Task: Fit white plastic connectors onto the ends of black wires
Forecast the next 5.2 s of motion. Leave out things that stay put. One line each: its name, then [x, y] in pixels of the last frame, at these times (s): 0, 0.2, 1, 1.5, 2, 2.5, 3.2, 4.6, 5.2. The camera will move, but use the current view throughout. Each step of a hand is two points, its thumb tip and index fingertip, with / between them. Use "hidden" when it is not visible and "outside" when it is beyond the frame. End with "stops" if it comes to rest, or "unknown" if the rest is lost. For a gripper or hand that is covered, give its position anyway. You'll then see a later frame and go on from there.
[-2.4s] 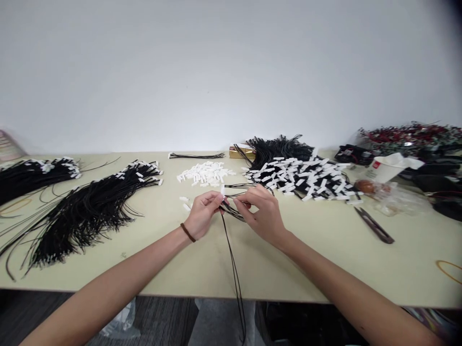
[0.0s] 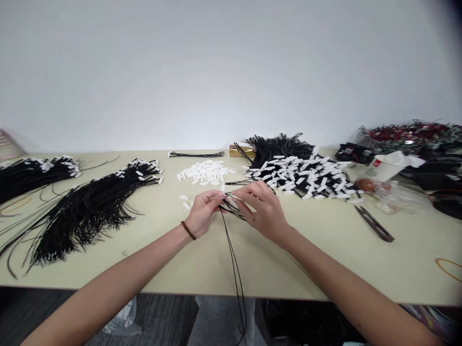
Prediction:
black wire bundle with white connectors: [235, 210] [236, 197] [238, 204] [235, 208] [236, 210] [236, 210] [239, 220] [237, 202] [233, 205]
left hand: [226, 195]/[227, 200] [222, 191]/[223, 194] [219, 189]/[220, 193] [221, 189]/[221, 195] [221, 190]/[221, 196] [222, 191]/[221, 196] [229, 199]/[229, 205] [217, 189]/[217, 193] [224, 193]/[223, 197]
right hand: [238, 201]/[233, 202] [230, 212]/[226, 216] [286, 161]/[280, 163] [244, 196]/[240, 200] [244, 197]/[241, 201] [247, 197]/[240, 200] [238, 204]/[236, 209] [278, 165]/[274, 161] [238, 200]/[240, 207]

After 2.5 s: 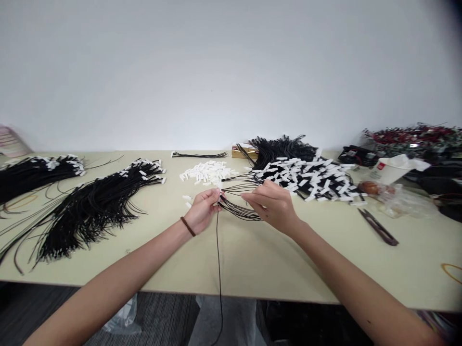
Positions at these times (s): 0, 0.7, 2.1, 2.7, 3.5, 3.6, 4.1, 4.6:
black wire bundle with white connectors: [238, 210] [241, 221] [240, 202] [236, 206] [236, 207] [236, 208] [235, 210] [241, 206]
left hand: [224, 191]/[224, 196] [232, 199]/[232, 206] [220, 189]/[220, 194] [227, 193]/[225, 198] [227, 194]/[227, 199] [227, 195]/[227, 199] [230, 198]/[230, 205] [233, 200]/[231, 198]
right hand: [249, 197]/[243, 201] [241, 204]/[238, 209] [282, 166]/[277, 162] [241, 200]/[243, 207] [241, 200]/[240, 207] [240, 201]/[239, 208] [240, 202]/[238, 208] [245, 193]/[238, 188]

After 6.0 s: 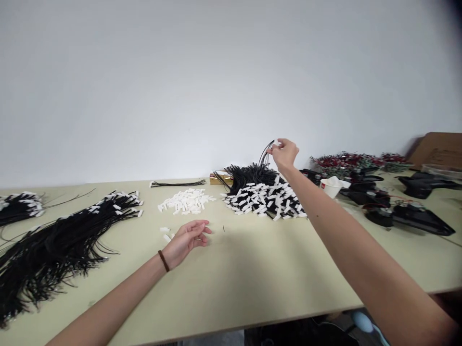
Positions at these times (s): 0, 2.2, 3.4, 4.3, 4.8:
black wire bundle with white connector: hidden hidden [220, 211] [232, 263] [242, 272]

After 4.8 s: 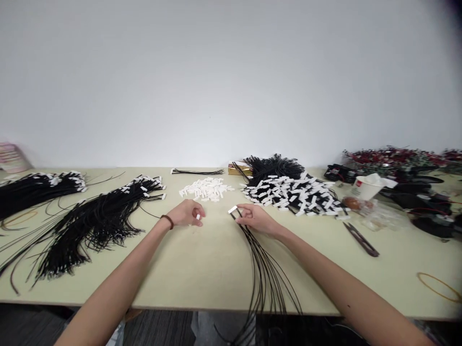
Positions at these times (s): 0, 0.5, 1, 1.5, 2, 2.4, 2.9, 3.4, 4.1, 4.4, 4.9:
black wire bundle with white connector: [260, 259] [249, 261] [250, 263] [244, 263] [241, 267] [240, 267] [240, 268] [235, 266] [234, 265] stops
small white plastic connector: [198, 217] [225, 213] [226, 214] [227, 212] [229, 217] [227, 218] [231, 216] [227, 209] [226, 209] [223, 205] [222, 202]
left hand: [205, 226]/[204, 218] [229, 214]/[225, 206] [228, 212]/[234, 213] [229, 213]/[230, 217] [233, 217]/[232, 224] [230, 213]/[232, 224] [232, 217]/[233, 225] [228, 213]/[225, 219] [227, 211]/[225, 217] [225, 208]/[224, 214] [225, 208]/[222, 213]
right hand: [236, 220]/[234, 208] [228, 217]/[229, 224] [230, 215]/[230, 224] [232, 214]/[236, 226] [228, 220]/[230, 220] [231, 217]/[231, 219] [231, 214]/[234, 215] [235, 222]/[228, 220] [238, 212]/[232, 210] [285, 175]/[282, 176] [241, 212]/[240, 214]

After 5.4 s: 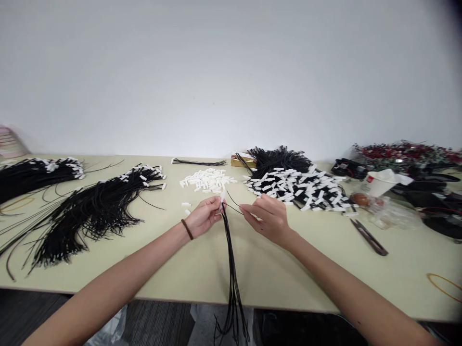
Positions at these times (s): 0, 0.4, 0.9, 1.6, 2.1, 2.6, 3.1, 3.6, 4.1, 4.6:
small white plastic connector: [223, 194] [223, 194] [223, 194] [233, 205] [234, 205] [229, 200] [231, 202] [226, 198] [219, 193] [219, 193]
left hand: [226, 199]/[224, 204] [225, 199]/[223, 204] [225, 199]/[223, 205] [234, 208]/[231, 216] [235, 208]/[231, 216] [230, 204]/[228, 210] [232, 206]/[229, 212] [229, 203]/[227, 208] [222, 197]/[221, 202] [222, 197]/[221, 201]
right hand: [244, 209]/[243, 210] [244, 209]/[243, 210] [247, 205]/[246, 206] [241, 209]/[239, 214] [242, 208]/[237, 212] [235, 217]/[226, 214] [235, 220]/[226, 218] [281, 173]/[277, 177] [247, 203]/[246, 211] [248, 204]/[248, 211]

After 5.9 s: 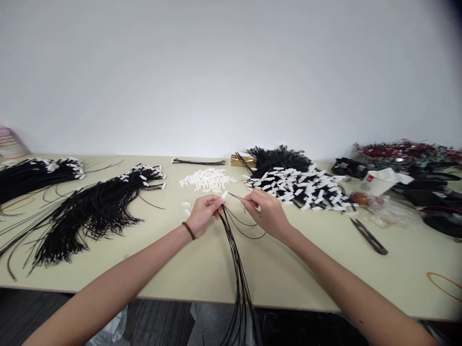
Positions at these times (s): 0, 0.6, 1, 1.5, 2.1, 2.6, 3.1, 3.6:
small white plastic connector: [224, 195] [228, 197] [230, 198] [231, 199] [233, 203] [227, 197] stops
left hand: [227, 200]/[226, 205] [230, 202]/[229, 207] [232, 203]/[230, 209] [232, 203]/[230, 210] [235, 207]/[231, 214] [230, 202]/[228, 208] stops
right hand: [245, 201]/[247, 207] [243, 202]/[244, 210] [243, 202]/[244, 211] [241, 205]/[244, 215] [242, 205]/[244, 215] [240, 206]/[235, 203] [241, 210]/[229, 210] [235, 217]/[226, 216]

